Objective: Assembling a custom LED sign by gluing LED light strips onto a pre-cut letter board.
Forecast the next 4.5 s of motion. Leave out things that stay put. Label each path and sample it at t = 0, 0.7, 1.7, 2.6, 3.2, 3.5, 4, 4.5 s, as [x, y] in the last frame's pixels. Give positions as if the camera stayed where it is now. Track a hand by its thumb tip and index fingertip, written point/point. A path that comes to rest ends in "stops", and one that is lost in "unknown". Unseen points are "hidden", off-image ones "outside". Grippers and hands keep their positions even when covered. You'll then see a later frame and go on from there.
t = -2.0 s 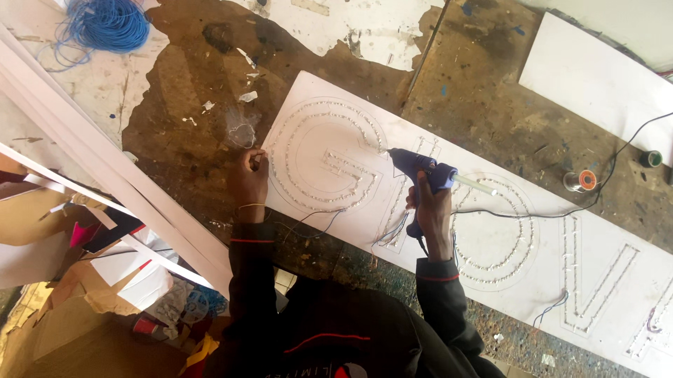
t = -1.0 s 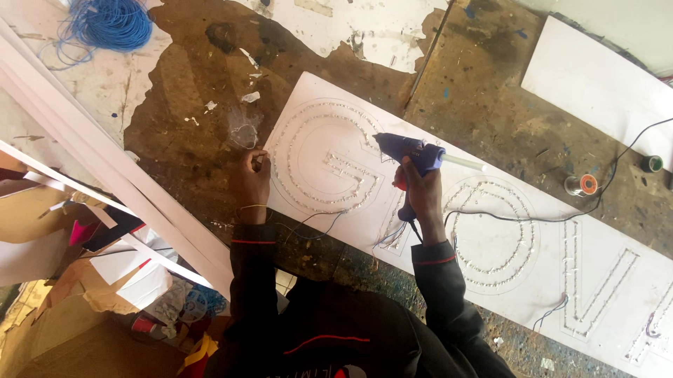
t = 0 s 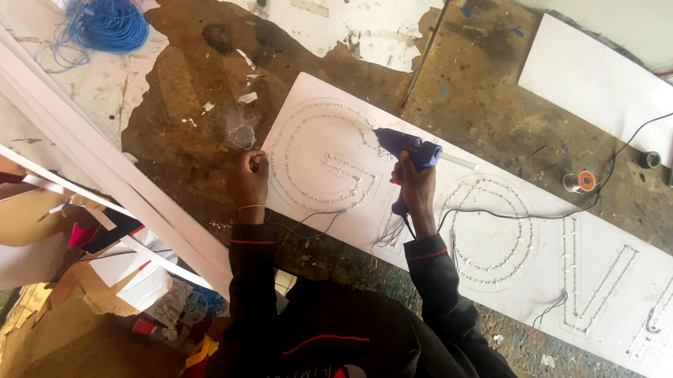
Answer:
blue hot glue gun: [409, 148] [401, 179] [407, 177] [421, 197] [414, 200] [416, 206] [379, 211] [366, 211]
right hand: [404, 153]/[403, 158] [400, 182]/[397, 190] [409, 184]/[400, 190] [416, 203]/[404, 212] [412, 202]/[401, 216] [409, 213]/[403, 226] [375, 218]/[369, 236] [363, 215]/[359, 235]

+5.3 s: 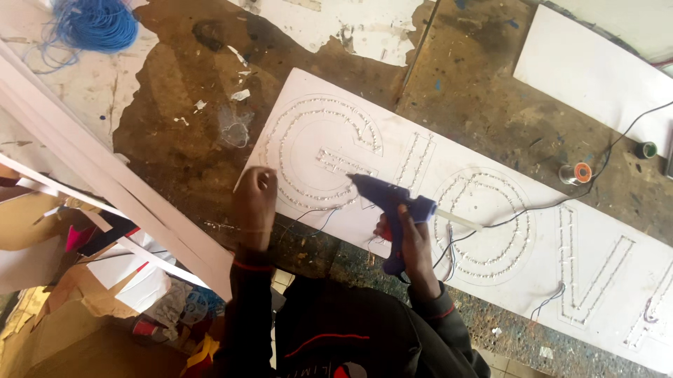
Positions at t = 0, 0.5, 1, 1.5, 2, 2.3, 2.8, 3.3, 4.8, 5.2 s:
blue hot glue gun: [394, 201] [377, 214] [365, 220] [409, 209] [438, 222] [439, 229] [441, 229] [448, 227] [460, 244] [461, 243]
blue and red lead wires: [322, 214] [327, 222] [327, 224] [326, 222] [331, 222] [335, 214] [337, 213] [332, 217] [319, 223] [319, 223]
blue and red lead wires: [371, 239] [371, 239] [371, 239] [371, 239] [371, 239] [371, 239] [371, 239] [371, 239] [371, 239] [400, 228]
left hand: [273, 172]/[270, 169] [324, 230]/[320, 231] [324, 228]/[316, 233] [323, 229]/[316, 230] [327, 227]/[320, 227] [335, 221]/[332, 221] [334, 216]/[332, 216] [332, 230]/[330, 229] [371, 240]/[376, 245] [385, 232]/[388, 238]
right hand: [401, 202]/[389, 205] [376, 220]/[371, 226] [361, 224]/[360, 248] [412, 214]/[402, 217] [448, 236]/[432, 226] [449, 247]/[432, 237] [443, 249]/[434, 233] [446, 245]/[437, 230] [460, 263]/[444, 252] [450, 263]/[440, 247]

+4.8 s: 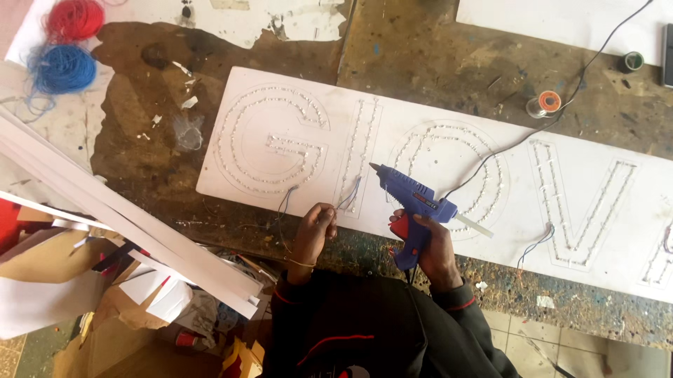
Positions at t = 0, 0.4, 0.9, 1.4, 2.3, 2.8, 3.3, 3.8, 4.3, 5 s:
blue hot glue gun: [414, 196] [414, 195] [408, 196] [405, 199] [402, 203] [405, 207] [407, 211] [406, 211] [406, 210] [403, 226]
blue and red lead wires: [348, 196] [349, 192] [345, 197] [344, 203] [347, 201] [354, 204] [348, 207] [349, 201] [348, 198] [336, 185]
left hand: [330, 211]/[337, 215] [332, 197]/[338, 204] [327, 216]/[323, 225] [317, 230]/[317, 236] [335, 216]/[327, 215] [345, 231]/[356, 228] [326, 243]/[336, 243] [329, 198]/[329, 190] [335, 217]/[333, 222] [314, 187]/[324, 187]
right hand: [415, 215]/[403, 208] [402, 215]/[397, 204] [398, 214]/[393, 204] [389, 215]/[390, 202] [382, 220]/[387, 210] [385, 226]/[389, 217] [385, 229]/[390, 223] [385, 227]/[389, 220] [384, 226]/[389, 221] [389, 237]/[390, 232]

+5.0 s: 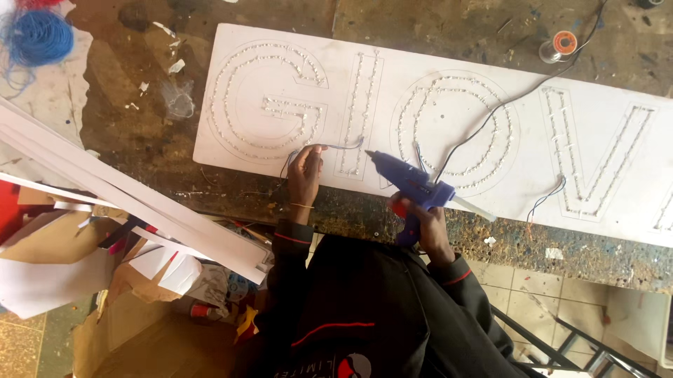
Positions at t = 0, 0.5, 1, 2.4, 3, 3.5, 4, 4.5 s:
blue hot glue gun: [413, 184] [390, 177] [389, 174] [394, 138] [397, 145] [418, 165] stops
blue and red lead wires: [340, 146] [341, 149] [342, 148] [347, 161] [345, 162] [351, 166] [352, 158] [352, 158]
left hand: [317, 149]/[327, 150] [320, 151]/[327, 148] [320, 149]/[327, 148] [329, 157]/[325, 171] [326, 156]/[323, 171] [340, 184]/[336, 182] [304, 183]/[300, 179] [264, 175]/[270, 179]
right hand: [399, 196]/[399, 191] [383, 183]/[382, 195] [380, 179]/[381, 197] [390, 140]/[386, 149] [394, 150]/[391, 157] [420, 175]/[415, 169] stops

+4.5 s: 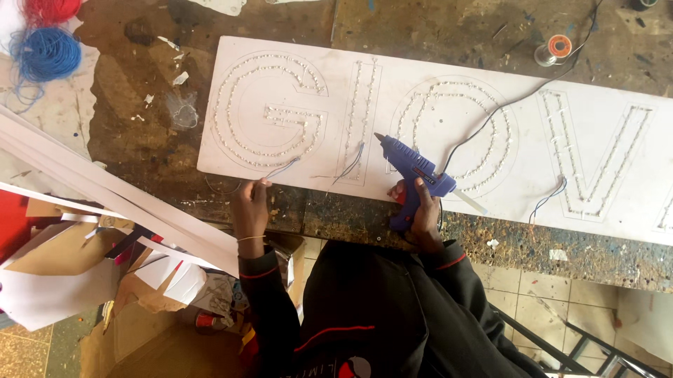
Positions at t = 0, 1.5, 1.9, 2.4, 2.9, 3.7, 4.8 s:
blue hot glue gun: [416, 170] [479, 179] [538, 170] [525, 171] [528, 159] [525, 176] [511, 177]
left hand: [263, 182]/[270, 187] [362, 215]/[357, 210] [412, 196]/[405, 195] [418, 200]/[411, 197] [447, 199]/[441, 194] [414, 193]/[409, 192] [423, 193]/[416, 190]
right hand: [419, 181]/[411, 177] [488, 193]/[463, 184] [538, 192]/[517, 185] [530, 186]/[515, 181] [529, 176]/[521, 168] [520, 191]/[514, 184] [505, 192]/[495, 183]

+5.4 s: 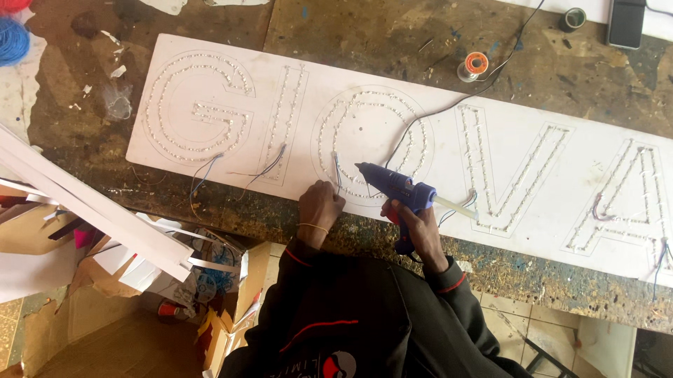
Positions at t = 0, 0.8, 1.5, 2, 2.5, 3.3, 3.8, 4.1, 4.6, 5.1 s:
blue hot glue gun: [399, 188] [387, 187] [385, 186] [377, 190] [374, 191] [405, 184] [436, 180] [475, 172] [445, 180] [454, 185]
left hand: [336, 197]/[331, 199] [326, 182]/[321, 188] [331, 190]/[322, 193] [326, 188]/[319, 193] [327, 188]/[319, 193] [327, 189]/[318, 195] [328, 190]/[319, 195] [333, 188]/[324, 191] stops
right hand: [391, 200]/[386, 195] [379, 191]/[377, 202] [381, 192]/[379, 199] [371, 197]/[369, 210] [368, 198]/[368, 212] [409, 189]/[398, 189] [454, 184]/[427, 175] [488, 181]/[468, 170] [450, 186]/[444, 179] [450, 193]/[448, 182]

